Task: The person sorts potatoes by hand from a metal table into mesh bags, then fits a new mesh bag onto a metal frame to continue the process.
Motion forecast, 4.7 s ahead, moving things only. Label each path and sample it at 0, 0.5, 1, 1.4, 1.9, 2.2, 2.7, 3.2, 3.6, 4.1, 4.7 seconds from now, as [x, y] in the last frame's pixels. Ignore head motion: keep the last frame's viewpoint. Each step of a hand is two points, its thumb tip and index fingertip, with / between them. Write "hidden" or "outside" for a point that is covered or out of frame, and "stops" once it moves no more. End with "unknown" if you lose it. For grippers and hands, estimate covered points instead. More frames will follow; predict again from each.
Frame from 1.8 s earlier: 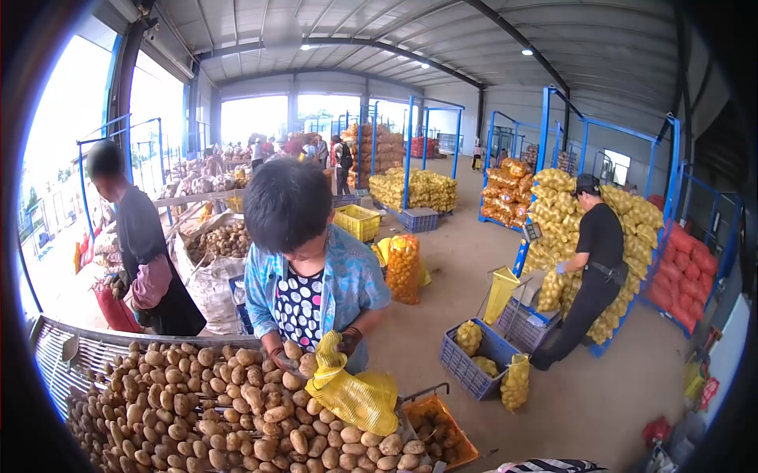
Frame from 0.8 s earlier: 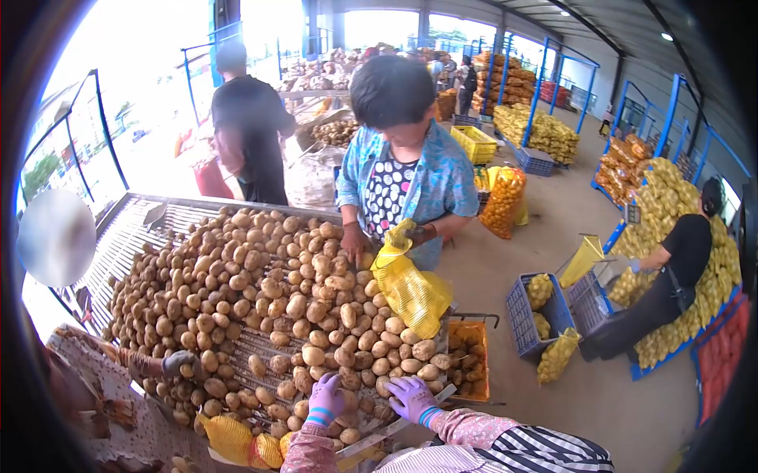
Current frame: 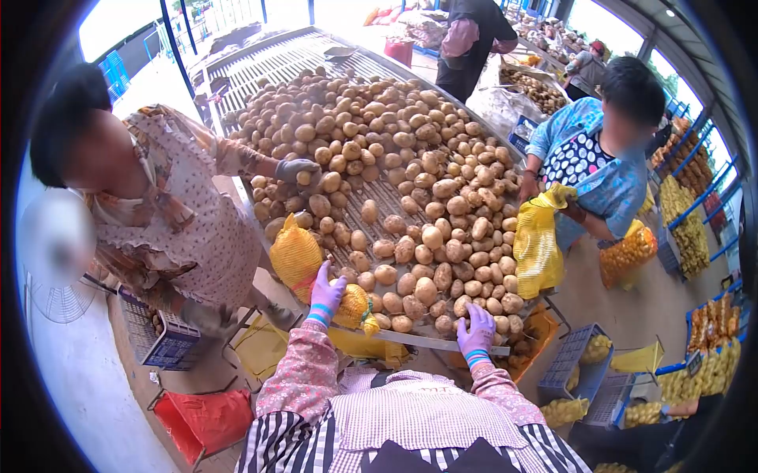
handful of potatoes: hidden [331, 290] [326, 294] [326, 292] [324, 288] [329, 281] [323, 285] [323, 286] [324, 288] [328, 290] [377, 232]
left hand: [344, 278]/[327, 261] [338, 283]/[321, 264] [333, 287]/[322, 269] [332, 286]/[325, 269] [331, 282]/[326, 264] [334, 270]/[331, 259] [326, 273]/[328, 264] [328, 277]/[331, 266] [331, 281]/[333, 268] [332, 283]/[332, 269] [361, 262]/[358, 249]
right hand: [461, 320]/[469, 303] [350, 245]/[351, 224] [278, 216]/[285, 195] [306, 226]/[308, 211] [433, 251]/[429, 239] [398, 227]/[402, 212] [351, 203]/[357, 192] [316, 222]/[317, 206] [319, 175]/[328, 161] [346, 202]/[349, 186] [371, 243]/[373, 228]

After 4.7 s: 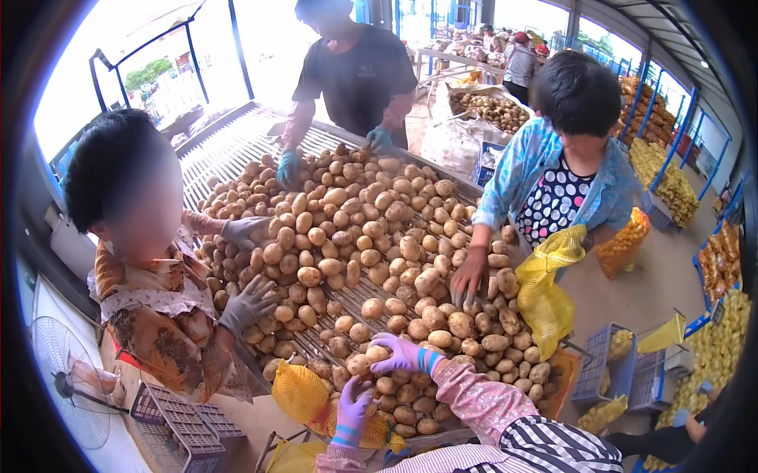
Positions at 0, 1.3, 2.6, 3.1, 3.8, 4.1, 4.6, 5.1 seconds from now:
handful of potatoes: [375, 355] [318, 451] hidden hidden hidden hidden hidden hidden
handful of potatoes: hidden hidden [445, 418] [514, 397] [441, 348] [433, 357] [389, 392] [388, 405]
left hand: [368, 393]/[361, 376] [289, 454]/[306, 433] [391, 412]/[387, 391] [469, 391]/[470, 366] [454, 398]/[454, 383] [415, 374]/[408, 361] [370, 381]/[384, 379] [374, 386]/[381, 368]
right hand: [373, 370]/[370, 349] [318, 444]/[317, 420] [438, 423]/[443, 405] [507, 400]/[512, 383] [447, 346]/[440, 339] [431, 366]/[433, 345] [371, 318]/[377, 292] [405, 348]/[404, 333]

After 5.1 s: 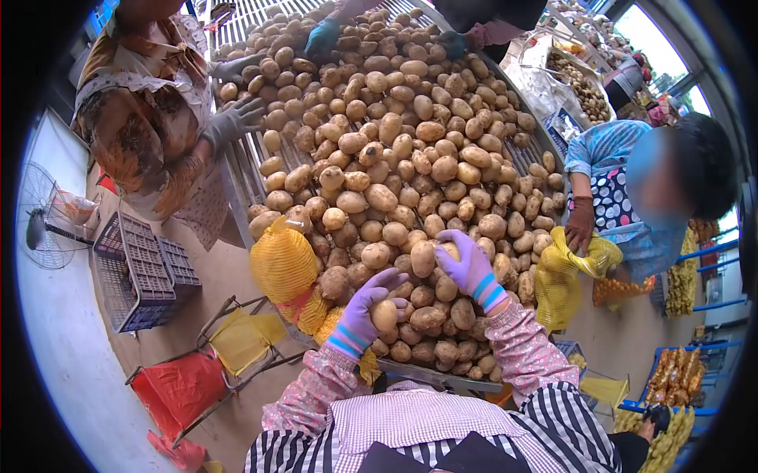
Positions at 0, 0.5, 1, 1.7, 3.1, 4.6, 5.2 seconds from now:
handful of potatoes: [384, 315] [356, 298] [350, 299] [336, 327] [230, 351] hidden hidden
round potato: hidden hidden hidden hidden hidden [438, 314] [369, 324]
left hand: [383, 288]/[395, 269] [337, 280]/[361, 268] [310, 295]/[342, 272] [300, 315]/[333, 298] [220, 364]/[228, 354] [444, 304]/[445, 299] [337, 318]/[382, 307]
right hand: [433, 257]/[436, 240] [379, 208]/[394, 196] [394, 245]/[391, 223] [337, 215]/[350, 200] [242, 347]/[246, 331] [489, 340]/[505, 320] [489, 338]/[505, 319]

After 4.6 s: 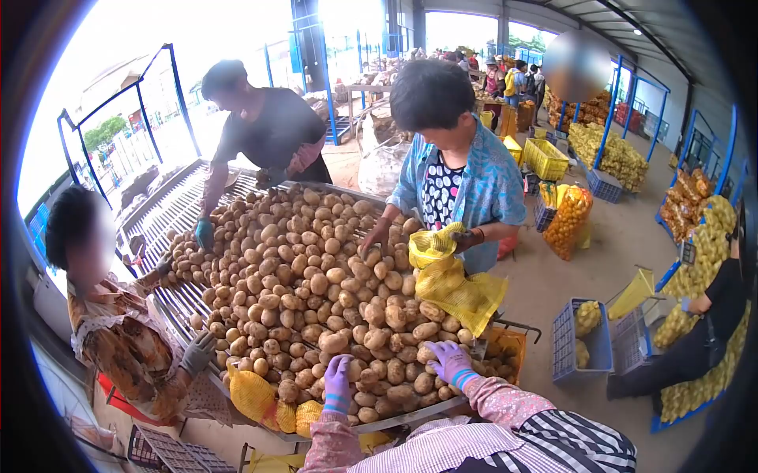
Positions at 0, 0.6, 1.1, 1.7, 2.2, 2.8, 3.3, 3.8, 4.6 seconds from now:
round potato: [353, 369] [285, 385] [261, 445] hidden hidden hidden hidden hidden hidden
small pale potato: [426, 354] [426, 355] [426, 354] [423, 356] [489, 355] [487, 326] [471, 322] [462, 315] hidden
cluster of brown potatoes: hidden hidden hidden [378, 378] [436, 372] [452, 356] [460, 361] [460, 359] [486, 376]
left hand: [350, 360]/[351, 357] [266, 389]/[286, 372] [246, 444]/[255, 433] [275, 440]/[259, 434] [398, 403]/[365, 365] [446, 387]/[425, 356] [454, 374]/[429, 346] [430, 349]/[409, 329] [443, 334]/[447, 316]
right hand: [428, 364]/[426, 343] [428, 363]/[425, 342] [429, 362]/[427, 341] [422, 365]/[425, 342] [485, 364]/[491, 345] [481, 327]/[487, 308] [461, 332]/[458, 311] [459, 313]/[461, 303] [483, 341]/[482, 332]

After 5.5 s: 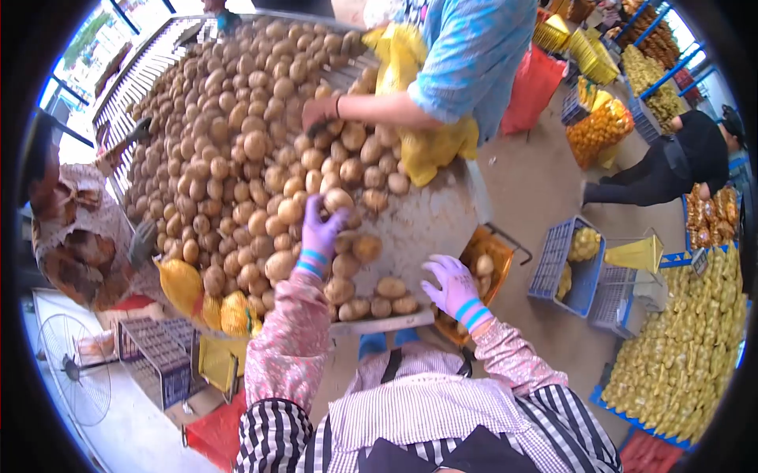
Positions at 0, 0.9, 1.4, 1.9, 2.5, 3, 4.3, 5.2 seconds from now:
pair of large potatoes: hidden hidden hidden [303, 275] [240, 359] hidden hidden hidden
handful of potatoes: hidden hidden hidden hidden hidden hidden [331, 308] [294, 328]
left hand: [346, 210]/[331, 193] [302, 295]/[296, 281] [287, 270]/[278, 243] [285, 283]/[307, 254] [220, 366]/[229, 333] [208, 367]/[213, 360] [312, 286]/[326, 286] [267, 302]/[289, 295]
right hand: [423, 285]/[425, 268] [331, 311]/[319, 286] [377, 257]/[371, 227] [347, 288]/[353, 251] [324, 308]/[315, 290] [358, 312]/[352, 298] [354, 274]/[353, 243] [276, 230]/[284, 202]

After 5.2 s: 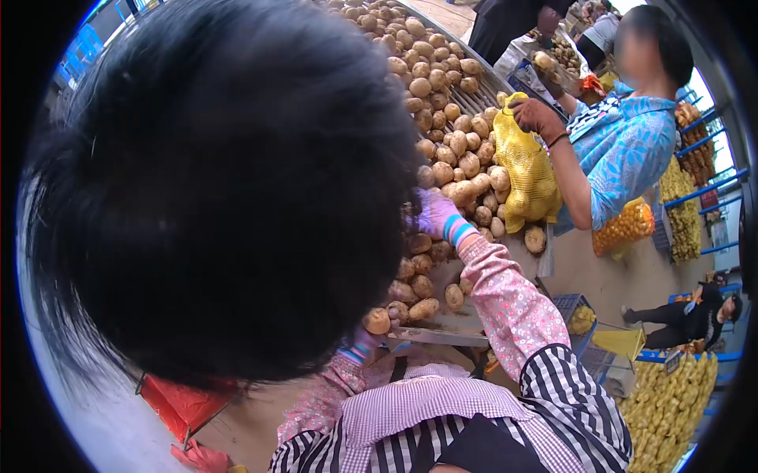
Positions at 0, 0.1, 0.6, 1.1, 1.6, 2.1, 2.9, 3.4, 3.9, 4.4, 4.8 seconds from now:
handful of potatoes: [377, 320] [377, 318] [376, 308] [375, 296] [386, 319] [262, 365] [224, 331] hidden hidden hidden hidden
left hand: [360, 287]/[387, 288] [350, 279]/[377, 277] [347, 282]/[373, 268] [336, 284]/[380, 266] [345, 312]/[382, 289] [264, 376]/[260, 343] [210, 348]/[218, 342] [326, 330]/[328, 311] [424, 332]/[440, 315] [418, 327]/[430, 302] [429, 318]/[438, 294]
right hand: [397, 221]/[405, 197] [384, 241]/[384, 206] [415, 239]/[410, 225] [432, 262]/[424, 251] [406, 348]/[401, 323] [386, 352]/[385, 321] [370, 328]/[372, 310] [431, 334]/[442, 318] [435, 328]/[443, 313] [473, 309]/[506, 281] [448, 297]/[489, 265]

